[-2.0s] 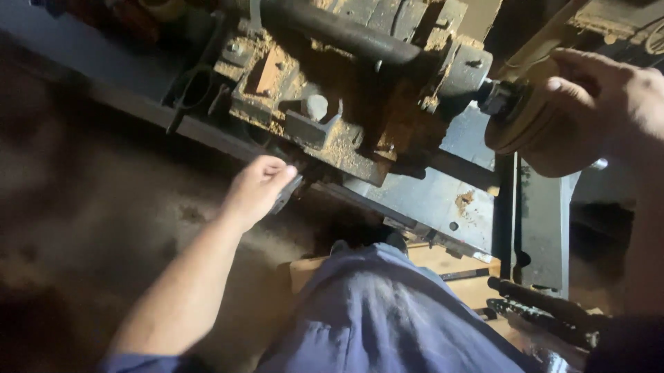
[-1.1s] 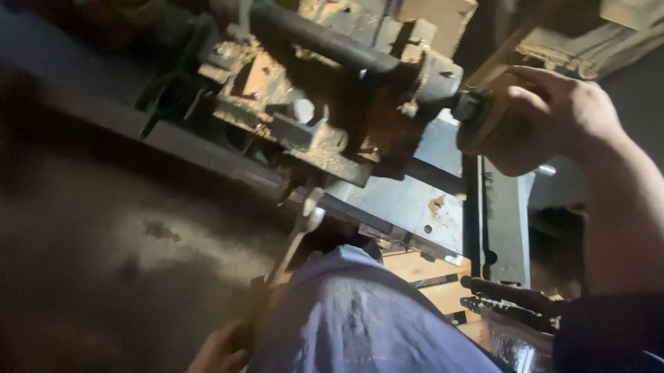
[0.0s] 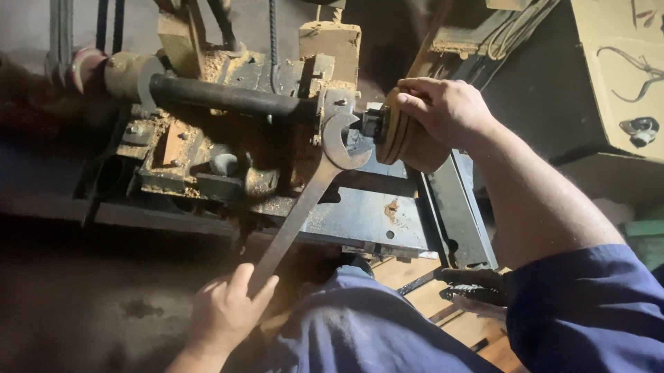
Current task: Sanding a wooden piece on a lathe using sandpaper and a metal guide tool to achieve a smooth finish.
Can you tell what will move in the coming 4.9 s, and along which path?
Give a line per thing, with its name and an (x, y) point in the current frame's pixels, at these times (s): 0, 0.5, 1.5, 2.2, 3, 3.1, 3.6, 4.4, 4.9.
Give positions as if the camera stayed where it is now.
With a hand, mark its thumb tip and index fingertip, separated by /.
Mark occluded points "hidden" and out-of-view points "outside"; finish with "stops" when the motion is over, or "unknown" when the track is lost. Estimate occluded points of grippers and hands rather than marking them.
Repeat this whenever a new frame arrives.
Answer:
large open-end wrench: (296, 220) (321, 214) (341, 199) (336, 224) (349, 213) (351, 215) (350, 215) (349, 215) (358, 223)
turned wooden piece: (413, 133) (415, 132) (415, 130) (420, 134) (430, 129) (431, 129) (444, 126) (453, 122) (433, 130)
left hand: (272, 280)/(250, 278) (307, 277)/(307, 278) (330, 263)/(326, 231) (323, 327)/(318, 268) (360, 322)/(349, 270) (363, 321)/(354, 271) (368, 315)/(360, 271) (364, 315)/(355, 273) (370, 324)/(355, 277)
right hand: (396, 96)/(399, 86) (396, 93)/(400, 85) (396, 95)/(400, 84) (401, 90)/(403, 90) (413, 82)/(415, 90) (415, 84)/(417, 91) (461, 64)/(445, 86) (479, 53)/(460, 69) (451, 76)/(434, 87)

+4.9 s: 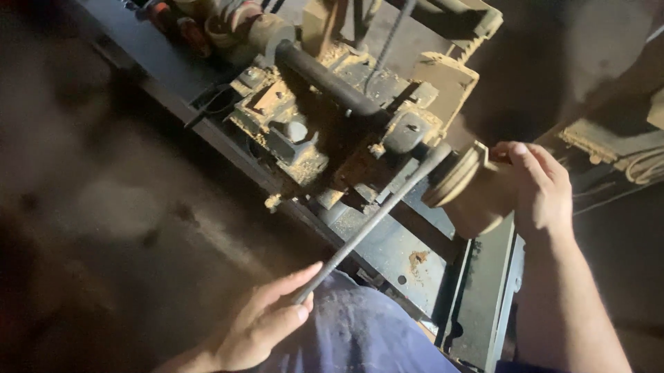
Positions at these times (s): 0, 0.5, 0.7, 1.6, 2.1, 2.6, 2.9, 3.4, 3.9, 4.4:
large open-end wrench: (360, 234) (299, 250) (253, 258) (239, 229) (275, 197) (262, 202) stops
turned wooden piece: (472, 190) (448, 185) (435, 178) (431, 175) (436, 175) (473, 187) (492, 184) (492, 186) (495, 189) (488, 184)
looped steel rebar rod: (389, 44) (389, 44) (389, 44) (389, 44) (389, 44) (389, 44) (389, 44) outside outside (245, 90)
left hand: (303, 308)/(322, 269) (190, 347)/(220, 298) (155, 350)/(176, 304) (185, 266)/(196, 236) (245, 192)/(260, 194) (251, 178)/(251, 165) (311, 110)/(314, 96) (439, 22)/outside (441, 10)/outside (294, 88)/(299, 83)
right hand: (515, 147)/(495, 151) (467, 173)/(472, 158) (460, 187)/(462, 165) (418, 214)/(443, 179) (420, 214)/(435, 187) (488, 192)/(473, 210) (475, 183)/(464, 177) (476, 200)/(478, 187) (487, 204)/(476, 186) (474, 200)/(462, 184)

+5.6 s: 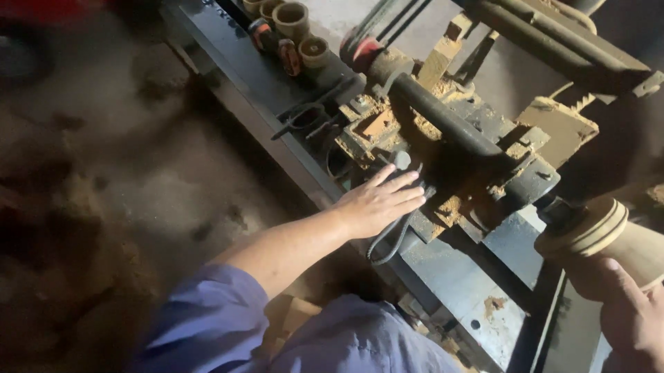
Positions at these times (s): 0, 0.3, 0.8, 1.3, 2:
turned wooden piece: (607, 247) (600, 249) (633, 244) (631, 244) (614, 249)
looped steel rebar rod: (397, 223) (405, 217) (423, 207) stops
left hand: (384, 203)/(425, 199) (380, 219)/(412, 212) (384, 262)/(390, 271) (385, 228)/(383, 211) (352, 267)/(351, 256)
right hand: (594, 262)/(580, 235) (590, 262)/(588, 274) (610, 259)/(586, 252) (622, 266)/(597, 252) outside/(658, 264)

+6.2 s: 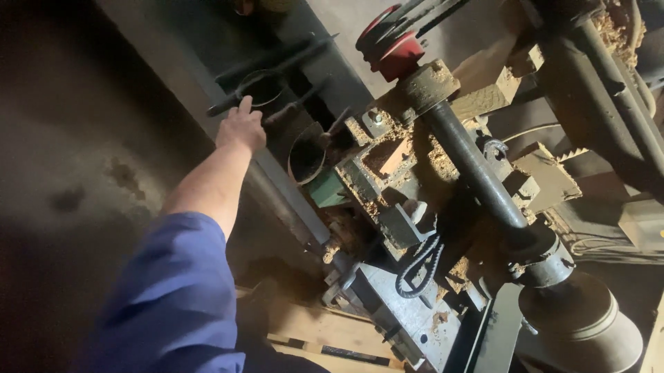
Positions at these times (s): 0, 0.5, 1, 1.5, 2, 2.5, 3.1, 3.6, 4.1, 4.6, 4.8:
curled sandpaper strip: (258, 89) (256, 90) (382, 244) outside outside outside outside outside outside outside (249, 349)
left hand: (258, 129)/(258, 119) (262, 130)/(257, 123) (344, 277)/(330, 280) outside outside outside outside outside outside outside outside/(218, 372)

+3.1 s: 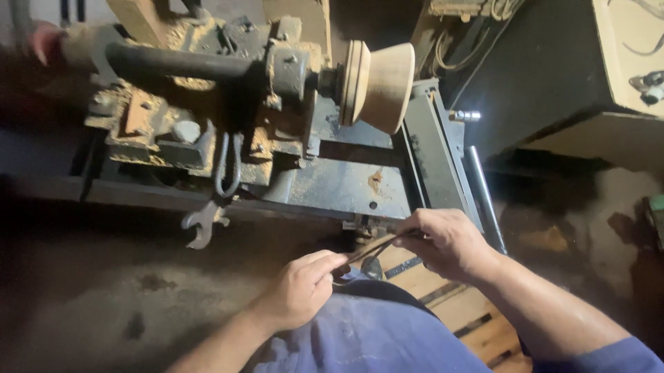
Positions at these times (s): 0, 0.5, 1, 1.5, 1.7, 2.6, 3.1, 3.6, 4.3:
curled sandpaper strip: (371, 249) (383, 234) (346, 250) (273, 292) (214, 316) (238, 314) (281, 264) (302, 241) (398, 99)
left hand: (327, 273)/(347, 260) (359, 260)/(367, 255) (321, 267)/(327, 266) (251, 311)/(246, 315) (201, 344)/(200, 344) (37, 251)/(69, 250) (265, 289)/(258, 298) (303, 274)/(296, 228) (395, 143)/(391, 94)
right hand: (396, 243)/(402, 235) (396, 231)/(398, 223) (421, 321)/(419, 283) (381, 251)/(377, 255) (385, 237)/(383, 241) (382, 230)/(377, 232) (300, 260)/(294, 252) (323, 220)/(328, 212) (399, 88)/(415, 42)

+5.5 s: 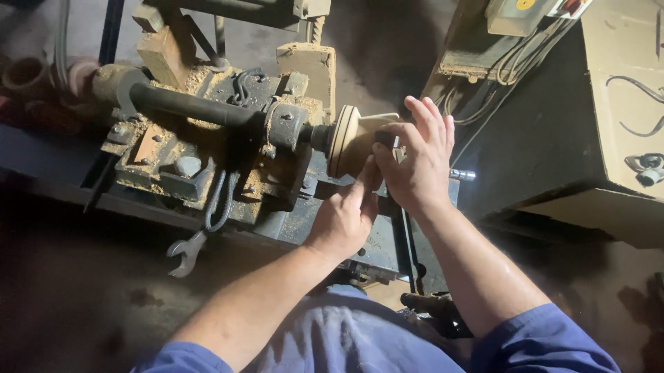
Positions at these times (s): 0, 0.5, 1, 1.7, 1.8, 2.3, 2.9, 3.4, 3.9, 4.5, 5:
curled sandpaper strip: (381, 153) (371, 160) (359, 150) (380, 147) (378, 149) (374, 146) (362, 140) (379, 145) (381, 149) (375, 142) (394, 148)
left hand: (372, 201)/(373, 163) (359, 198)/(356, 166) (337, 187)/(344, 204) (361, 206)/(367, 169) (359, 203)/(365, 163) (363, 195)/(366, 157) (352, 196)/(351, 157) (365, 202)/(372, 162) (354, 214)/(358, 207) (363, 193)/(366, 160) (371, 195)/(393, 161)
right hand: (377, 149)/(383, 133) (370, 137)/(375, 126) (364, 118)/(366, 112) (383, 126)/(386, 119) (379, 126)/(383, 117) (368, 118)/(375, 111) (365, 116)/(366, 102) (383, 125)/(387, 116) (383, 129)/(387, 119) (377, 123)/(382, 111) (402, 129)/(408, 123)

